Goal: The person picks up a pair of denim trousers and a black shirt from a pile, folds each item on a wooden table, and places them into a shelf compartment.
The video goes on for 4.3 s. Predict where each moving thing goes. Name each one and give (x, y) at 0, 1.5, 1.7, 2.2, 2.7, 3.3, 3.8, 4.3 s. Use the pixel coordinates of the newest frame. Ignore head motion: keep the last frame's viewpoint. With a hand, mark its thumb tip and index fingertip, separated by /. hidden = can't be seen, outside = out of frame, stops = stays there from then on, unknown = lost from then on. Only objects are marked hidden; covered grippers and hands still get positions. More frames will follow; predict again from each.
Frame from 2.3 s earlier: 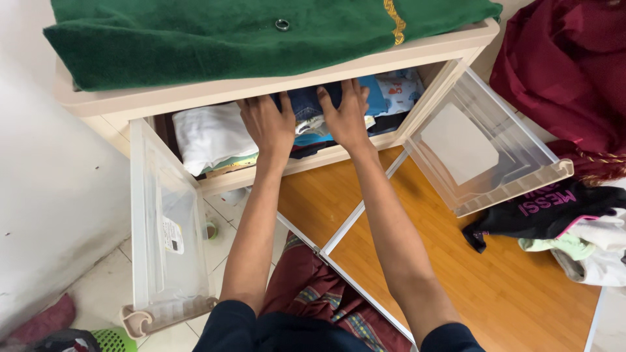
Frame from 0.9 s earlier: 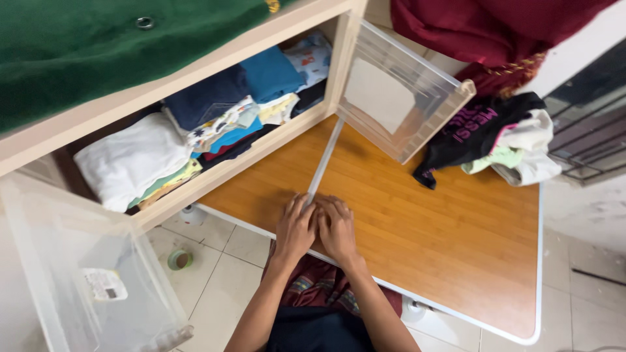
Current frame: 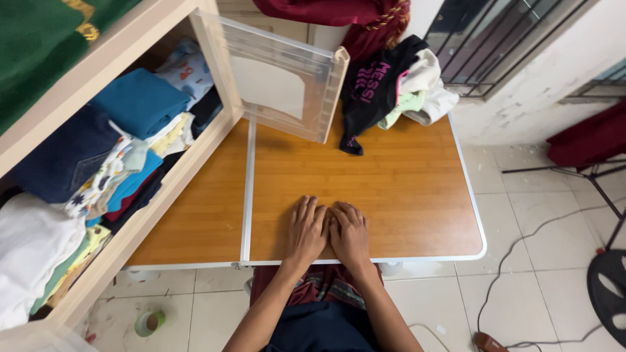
black shirt with pink print: (372, 90) (360, 128) (338, 163) (324, 191) (324, 220) (325, 222) (325, 211) (323, 193)
left hand: (326, 221)/(321, 206) (340, 201)/(336, 196) (331, 218)/(332, 207) (282, 206)/(287, 192) (241, 185)/(239, 171) (294, 186)/(288, 183) (325, 220)/(299, 194) (306, 197)/(298, 176)
right hand: (335, 221)/(335, 208) (360, 194)/(362, 180) (346, 208)/(358, 179) (353, 219)/(351, 204) (390, 200)/(390, 197) (374, 191)/(392, 189) (328, 206)/(329, 186) (343, 191)/(352, 169)

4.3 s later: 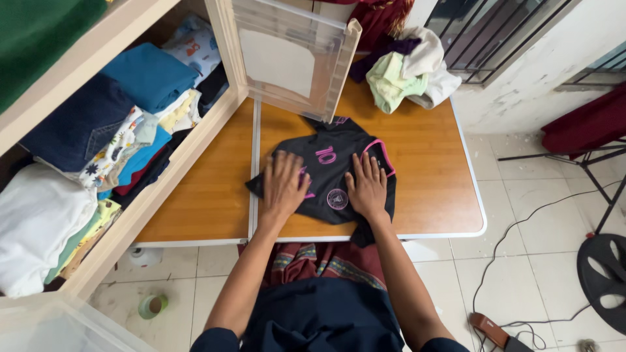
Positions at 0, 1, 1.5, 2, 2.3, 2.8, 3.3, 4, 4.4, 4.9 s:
black shirt with pink print: (328, 178) (336, 186) (335, 189) (333, 190) (333, 192) (330, 187) (329, 186) (326, 184) stops
left hand: (312, 180)/(304, 160) (293, 181)/(283, 166) (277, 192)/(252, 197) (308, 166)/(300, 166) (318, 174)/(306, 167) (304, 147)/(295, 143) (296, 157)/(294, 145) (310, 180)/(293, 154) (280, 144)/(276, 137) (270, 137)/(267, 126)
right hand: (347, 175)/(356, 154) (364, 180)/(376, 162) (366, 180)/(380, 170) (336, 173)/(333, 164) (333, 179)/(330, 158) (331, 181)/(329, 153) (330, 181)/(332, 151) stops

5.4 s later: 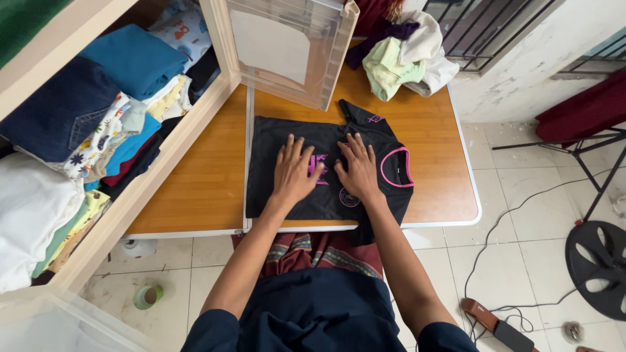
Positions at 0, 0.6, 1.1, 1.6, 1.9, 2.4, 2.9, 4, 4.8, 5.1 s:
left hand: (317, 161)/(309, 145) (378, 217)/(356, 203) (364, 238)/(378, 226) (372, 189)/(365, 198) (371, 182)/(363, 195) (374, 189)/(361, 203) (377, 205)/(372, 203) (369, 195)/(362, 186) (373, 197)/(367, 183) (376, 203)/(373, 190)
right hand: (337, 163)/(341, 141) (356, 154)/(354, 136) (365, 153)/(357, 137) (389, 180)/(380, 174) (390, 221)/(384, 182) (402, 202)/(394, 192) (394, 200)/(399, 185) (397, 189)/(395, 180) (401, 202)/(404, 189) (399, 202)/(402, 188)

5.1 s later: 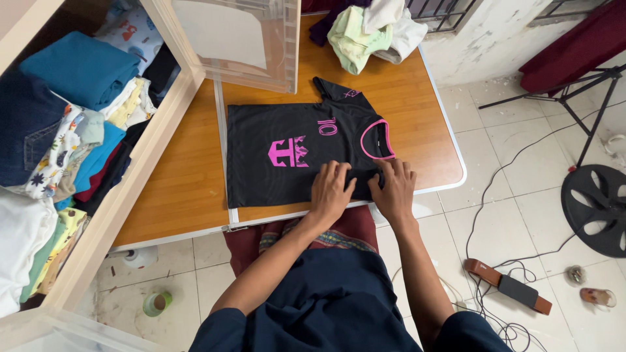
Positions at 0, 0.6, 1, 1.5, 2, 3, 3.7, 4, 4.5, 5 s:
left hand: (353, 181)/(348, 169) (352, 188)/(347, 161) (350, 146)/(341, 134) (349, 134)/(340, 112) (352, 131)/(344, 112) (327, 84)/(334, 110) (331, 108)/(322, 103) (335, 112)/(325, 100) (337, 124)/(327, 99) (321, 128)/(312, 103)
right hand: (375, 177)/(376, 162) (360, 184)/(367, 160) (357, 120)/(357, 113) (322, 94)/(331, 87) (337, 67)/(339, 63) (359, 105)/(355, 100) (357, 118)/(357, 113) (356, 104)/(355, 100) (344, 117)/(349, 95) (326, 123)/(335, 103)

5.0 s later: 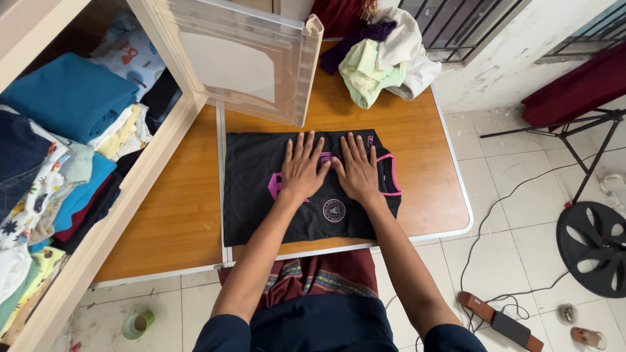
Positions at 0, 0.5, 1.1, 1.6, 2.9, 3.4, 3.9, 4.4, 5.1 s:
black shirt with pink print: (310, 187) (308, 186) (307, 192) (305, 199) (305, 185) (306, 196) (305, 189) (305, 177) (303, 177)
left hand: (328, 163)/(320, 137) (279, 157)/(269, 134) (288, 195)/(271, 167) (297, 227)/(287, 194) (270, 230)/(273, 220) (245, 224)/(247, 215) (238, 173)/(236, 181) (231, 152)/(227, 157) (234, 155)/(227, 159)

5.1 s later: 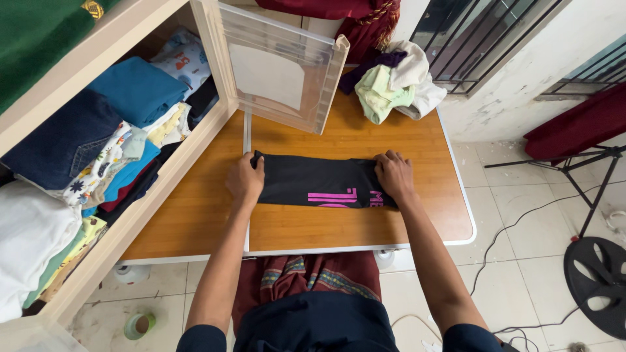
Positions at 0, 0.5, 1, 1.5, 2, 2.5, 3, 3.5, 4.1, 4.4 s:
black shirt with pink print: (321, 182) (322, 181) (319, 187) (323, 187) (327, 189) (328, 189) (331, 190) (322, 195) stops
left hand: (261, 157)/(254, 161) (279, 157)/(276, 152) (270, 168)/(264, 162) (316, 194)/(310, 169) (319, 197)/(309, 170) (334, 187)/(324, 164) (354, 193)/(346, 166) (344, 201)/(336, 173) (363, 202)/(356, 178) (368, 204)/(361, 179)
right hand: (376, 164)/(375, 159) (340, 167)/(343, 158) (339, 174)/(339, 160) (328, 187)/(336, 165) (363, 177)/(377, 157) (356, 177)/(367, 160) (379, 181)/(387, 163) (391, 194)/(405, 185) (392, 196)/(402, 194) (397, 188)/(403, 185)

